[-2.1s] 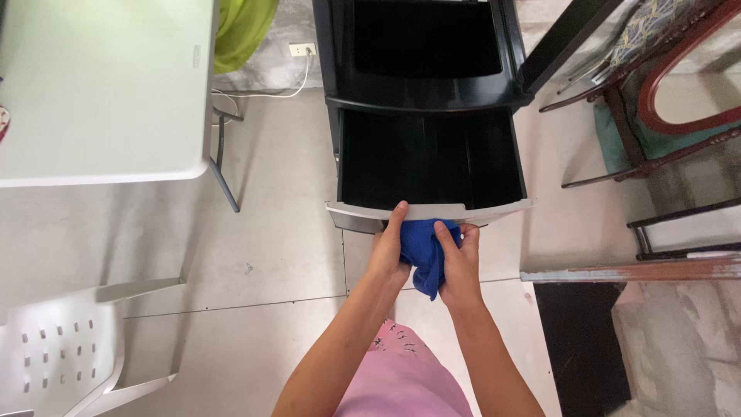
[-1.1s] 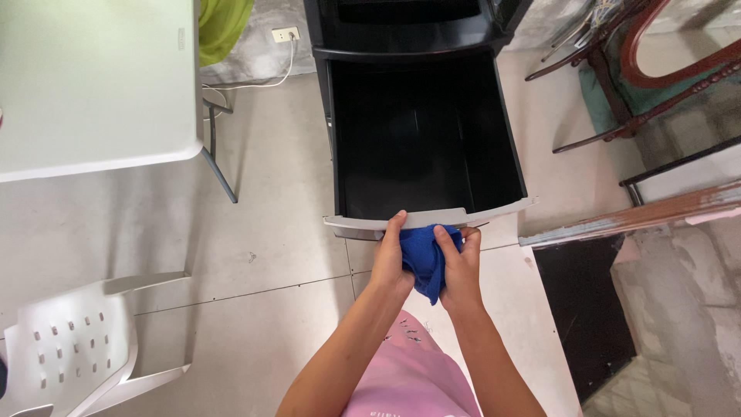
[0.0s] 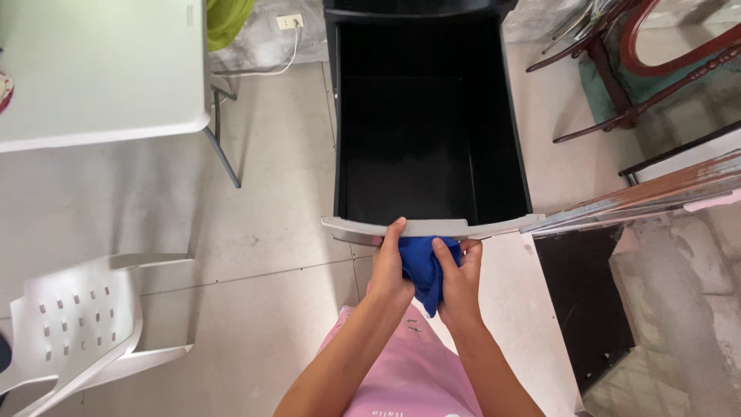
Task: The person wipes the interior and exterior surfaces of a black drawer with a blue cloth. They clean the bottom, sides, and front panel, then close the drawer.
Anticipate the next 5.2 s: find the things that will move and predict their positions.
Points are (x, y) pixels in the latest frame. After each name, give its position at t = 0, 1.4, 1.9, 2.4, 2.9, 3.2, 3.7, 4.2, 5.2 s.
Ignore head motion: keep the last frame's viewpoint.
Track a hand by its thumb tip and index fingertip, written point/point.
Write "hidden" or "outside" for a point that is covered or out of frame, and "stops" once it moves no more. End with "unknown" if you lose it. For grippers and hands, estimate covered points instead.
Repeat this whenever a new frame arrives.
black plastic drawer with gray trim: (425, 130) (404, 166) (368, 190) (373, 239) (364, 267) (363, 267) (307, 247) (233, 210) (134, 90)
blue cloth: (424, 270) (411, 310) (398, 336) (411, 398) outside outside (373, 394) (317, 344) (235, 219)
left hand: (400, 219)/(405, 224) (384, 261)/(399, 263) (366, 296)/(380, 298) (371, 357)/(380, 345) (376, 405)/(384, 380) (373, 401)/(383, 378) (329, 362)/(348, 346) (267, 317)/(289, 301) (178, 192)/(204, 188)
right hand: (439, 240)/(455, 242) (424, 283)/(447, 284) (408, 307)/(428, 303) (419, 368)/(440, 362) (428, 403)/(447, 394) (423, 402)/(444, 393) (378, 363)/(398, 353) (317, 313)/(337, 303) (227, 188)/(248, 182)

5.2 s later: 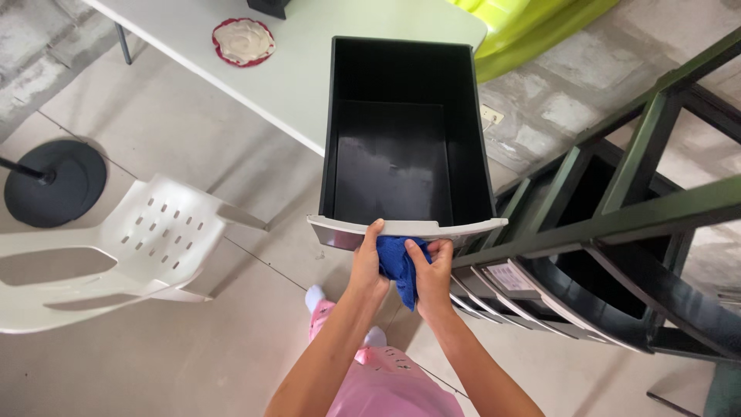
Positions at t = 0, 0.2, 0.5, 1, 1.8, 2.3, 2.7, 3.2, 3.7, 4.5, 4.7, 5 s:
black plastic drawer with gray trim: (405, 139) (393, 118) (377, 95) (356, 71) (350, 28) (350, 18) (345, 17) (345, 10) (342, 6) outside stops
blue cloth: (398, 266) (386, 242) (371, 213) (338, 182) (329, 137) (329, 129) (322, 129) (315, 122) (315, 121) (319, 80) (316, 65) (311, 36)
left hand: (378, 221)/(387, 225) (367, 198)/(377, 205) (353, 171)/(363, 180) (326, 142)/(339, 153) (316, 98)/(326, 108) (316, 93)/(326, 105) (313, 93)/(321, 103) (309, 86)/(319, 99) (308, 85)/(319, 99) (301, 66)/(306, 64) (307, 60)/(308, 50) (304, 81)/(304, 60)
right hand: (412, 242)/(427, 247) (399, 218)/(415, 224) (382, 191)/(397, 197) (351, 161)/(366, 170) (340, 120)/(352, 127) (338, 110)/(350, 118) (334, 111)/(343, 118) (328, 104)/(338, 112) (326, 100)/(335, 107) (336, 58)/(339, 62) (325, 44)/(327, 41) (297, 54)/(298, 42)

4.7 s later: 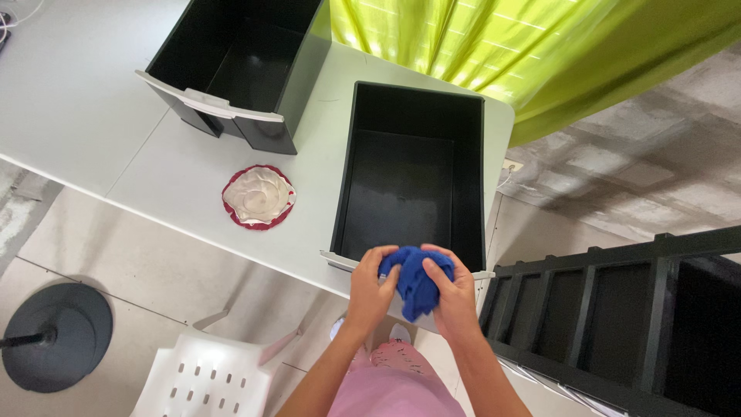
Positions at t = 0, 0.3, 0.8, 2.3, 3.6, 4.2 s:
blue cloth: (416, 279) (400, 243) (403, 260) (421, 263) (462, 272) (449, 270)
left hand: (398, 268)/(394, 250) (385, 271)/(379, 244) (385, 275)/(378, 242) (408, 262)/(402, 263) (402, 259)/(399, 271) (407, 260)/(400, 264)
right hand: (427, 262)/(425, 251) (389, 268)/(387, 251) (386, 282)/(386, 268) (397, 285)/(401, 270) (449, 288)/(452, 276) (436, 285)/(437, 272)

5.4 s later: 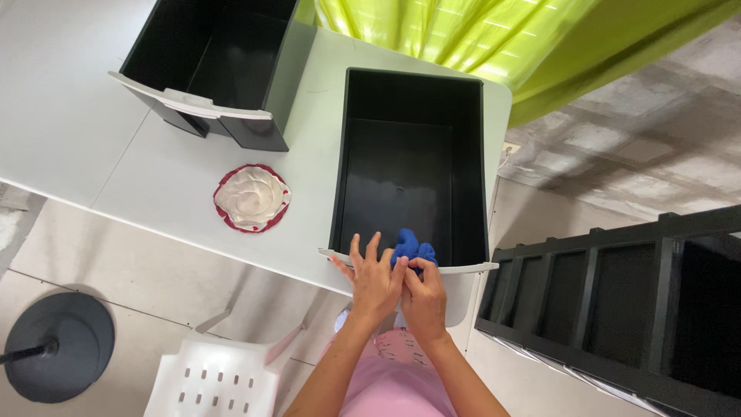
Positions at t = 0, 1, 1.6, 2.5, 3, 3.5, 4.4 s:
blue cloth: (411, 250) (448, 265) (459, 262) (459, 262) (443, 259) (448, 257) (446, 226)
left hand: (404, 259)/(394, 258) (400, 252)/(396, 263) (405, 255)/(392, 256) (422, 255)/(411, 255) (409, 251)/(404, 253) (443, 268)/(434, 273) (426, 278)/(415, 287)
right hand: (402, 277)/(400, 267) (443, 276)/(440, 260) (456, 274)/(453, 258) (461, 275)/(455, 257) (441, 276)/(437, 264) (456, 266)/(451, 255) (457, 227)/(452, 218)

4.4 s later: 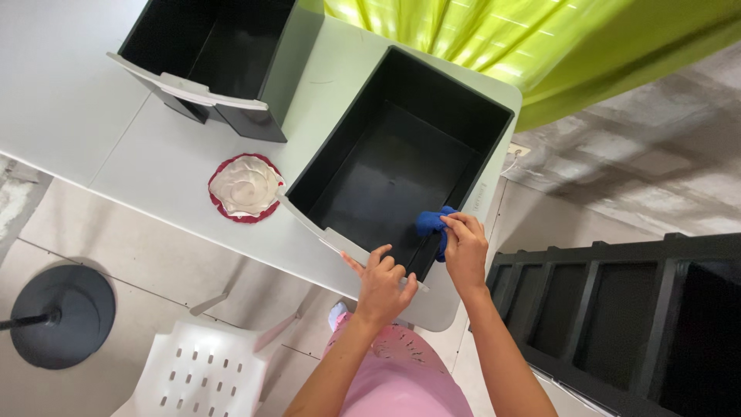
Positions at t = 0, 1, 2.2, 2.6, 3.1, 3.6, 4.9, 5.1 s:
black plastic drawer with gray trim: (396, 164) (402, 155) (402, 156) (404, 155) (410, 160) (418, 160) stops
blue cloth: (435, 226) (416, 232) (412, 232) (410, 234) (431, 229) (449, 222) (439, 226) (450, 225)
left hand: (412, 277)/(401, 286) (401, 254)/(389, 233) (385, 257)/(384, 253) (392, 256)/(393, 254) (375, 262)/(381, 265) (361, 248)/(366, 250) (409, 237)/(413, 229) (410, 236)/(409, 228)
right hand: (447, 227)/(442, 218) (414, 260)/(406, 239) (402, 256)/(404, 236) (407, 249)/(404, 235) (437, 232)/(434, 220) (461, 222)/(459, 210) (443, 229)/(438, 214) (462, 226)/(457, 211)

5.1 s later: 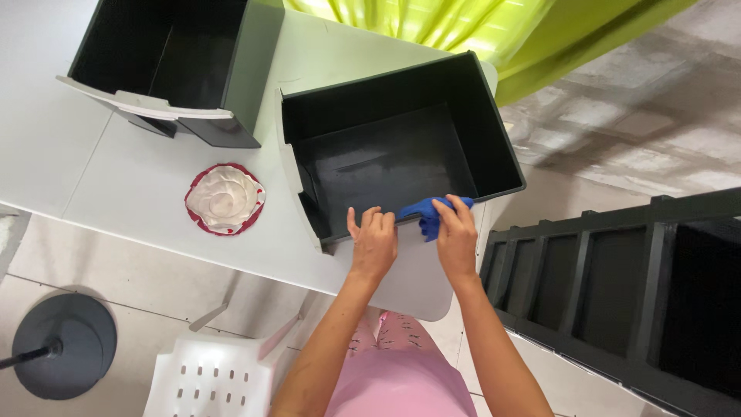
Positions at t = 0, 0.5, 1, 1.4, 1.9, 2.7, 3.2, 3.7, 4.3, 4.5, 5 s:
black plastic drawer with gray trim: (396, 151) (398, 146) (401, 145) (401, 144) (400, 140) stops
blue cloth: (431, 214) (454, 215) (446, 214) (442, 212) (463, 218) (464, 230) (493, 218) (529, 207) (491, 202) (490, 204) (479, 208)
left hand: (394, 229)/(391, 221) (391, 221)/(378, 215) (421, 214)/(416, 211) (429, 215)/(425, 206) (419, 209)/(415, 210) (438, 208)/(431, 209) (473, 221)/(471, 216) (477, 226)/(472, 218) (476, 227)/(469, 221) (477, 228)/(467, 222) (464, 235)/(451, 232)
right hand: (443, 215)/(436, 200) (468, 214)/(464, 200) (448, 223)/(444, 201) (448, 223)/(442, 201) (474, 225)/(468, 203) (487, 227)/(482, 214) (518, 219)/(517, 214) (539, 219)/(537, 215) (486, 209)/(487, 205) (483, 207)/(485, 204) (472, 205)/(475, 201)

